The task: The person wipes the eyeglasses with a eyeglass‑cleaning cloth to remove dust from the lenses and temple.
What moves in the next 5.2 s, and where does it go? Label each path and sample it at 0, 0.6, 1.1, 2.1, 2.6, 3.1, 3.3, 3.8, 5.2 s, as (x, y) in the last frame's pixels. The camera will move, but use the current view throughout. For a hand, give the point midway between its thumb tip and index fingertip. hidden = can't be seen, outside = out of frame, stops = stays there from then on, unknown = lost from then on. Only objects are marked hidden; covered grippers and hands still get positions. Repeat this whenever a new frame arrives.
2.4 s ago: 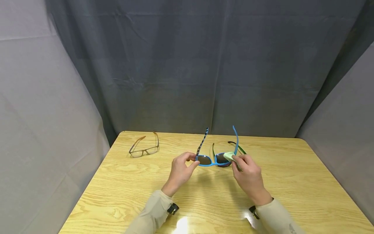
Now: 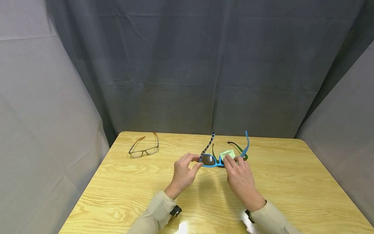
light green cleaning cloth: (227, 155) (226, 155) (226, 157) (221, 157) (216, 160) (213, 159) (213, 158) stops
right hand: (232, 159) (231, 161) (230, 162) (230, 158) (221, 166) (221, 167) (220, 165) (218, 165) (217, 164)

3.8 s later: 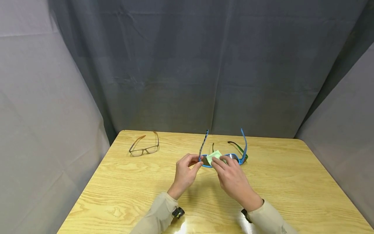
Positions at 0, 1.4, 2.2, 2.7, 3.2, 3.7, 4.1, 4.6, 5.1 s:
blue-framed sunglasses: (220, 161) (223, 162) (219, 160) (214, 157) (205, 153) (209, 161) (210, 162) stops
light green cleaning cloth: (214, 157) (214, 155) (208, 157) (207, 162) (223, 168) (235, 158) (233, 155) (234, 155) (230, 159)
left hand: (207, 159) (209, 160) (207, 157) (203, 155) (194, 152) (196, 157) (198, 157) stops
right hand: (219, 165) (218, 163) (213, 164) (215, 167) (230, 165) (243, 155) (243, 155) (236, 156) (237, 155)

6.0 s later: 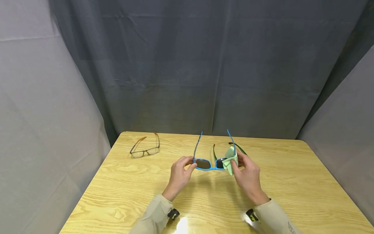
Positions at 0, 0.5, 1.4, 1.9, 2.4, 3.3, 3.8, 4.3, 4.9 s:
blue-framed sunglasses: (213, 166) (216, 166) (217, 171) (216, 171) (216, 170) (212, 171) (204, 170) (200, 171) (201, 177)
light green cleaning cloth: (230, 160) (234, 157) (235, 153) (234, 151) (236, 149) (238, 144) (232, 149) (216, 154) (211, 157)
left hand: (202, 160) (205, 162) (206, 166) (206, 167) (206, 167) (204, 164) (202, 160) (204, 161) (209, 164)
right hand: (238, 155) (240, 152) (241, 150) (240, 150) (241, 149) (244, 144) (237, 150) (223, 158) (217, 162)

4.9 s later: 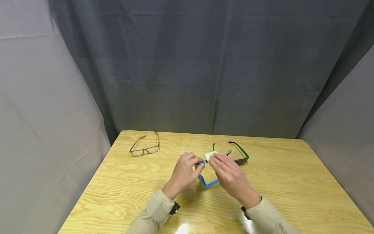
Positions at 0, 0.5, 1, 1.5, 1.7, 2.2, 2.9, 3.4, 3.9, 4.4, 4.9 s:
blue-framed sunglasses: (200, 175) (201, 179) (201, 179) (202, 184) (201, 183) (200, 181) (198, 180) (197, 181) (197, 182) (196, 187) (193, 187)
light green cleaning cloth: (211, 156) (211, 156) (212, 158) (211, 161) (211, 161) (213, 160) (217, 158) (218, 157) (220, 156) (222, 157) (227, 155)
left hand: (209, 163) (210, 164) (211, 166) (212, 167) (211, 167) (210, 166) (207, 166) (205, 166) (203, 167) (201, 168) (196, 167)
right hand: (217, 161) (214, 164) (215, 165) (215, 164) (214, 164) (218, 162) (221, 160) (223, 158) (225, 157) (227, 158) (233, 156)

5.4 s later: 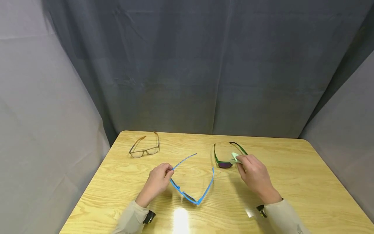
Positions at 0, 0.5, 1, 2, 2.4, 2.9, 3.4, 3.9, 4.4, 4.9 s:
blue-framed sunglasses: (182, 192) (165, 190) (155, 187) (142, 186) stops
light green cleaning cloth: (236, 159) (239, 165) (238, 172) (238, 171) (240, 173) (240, 176) (242, 178) stops
left hand: (179, 170) (159, 174) (147, 175) (133, 177) (137, 171) (191, 164) (215, 166) (225, 162) (225, 167) (222, 168)
right hand: (241, 160) (244, 164) (243, 165) (246, 168) (248, 169) (247, 171) (248, 173) stops

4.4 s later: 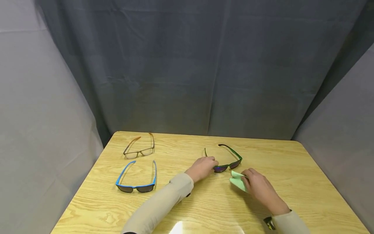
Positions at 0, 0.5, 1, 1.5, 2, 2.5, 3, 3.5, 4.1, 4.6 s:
green-framed sunglasses: (228, 166) (225, 168) (219, 160) (214, 154) (212, 157) (214, 160) (215, 158) stops
light green cleaning cloth: (238, 180) (239, 179) (239, 179) (239, 176) (238, 170) (234, 158) (229, 152) (227, 150) (224, 151) (222, 151)
left hand: (220, 168) (217, 169) (212, 164) (205, 158) (200, 161) stops
right hand: (245, 175) (246, 173) (247, 171) (247, 169) (246, 163) (242, 156) (234, 156) (237, 157) (234, 158) (232, 159)

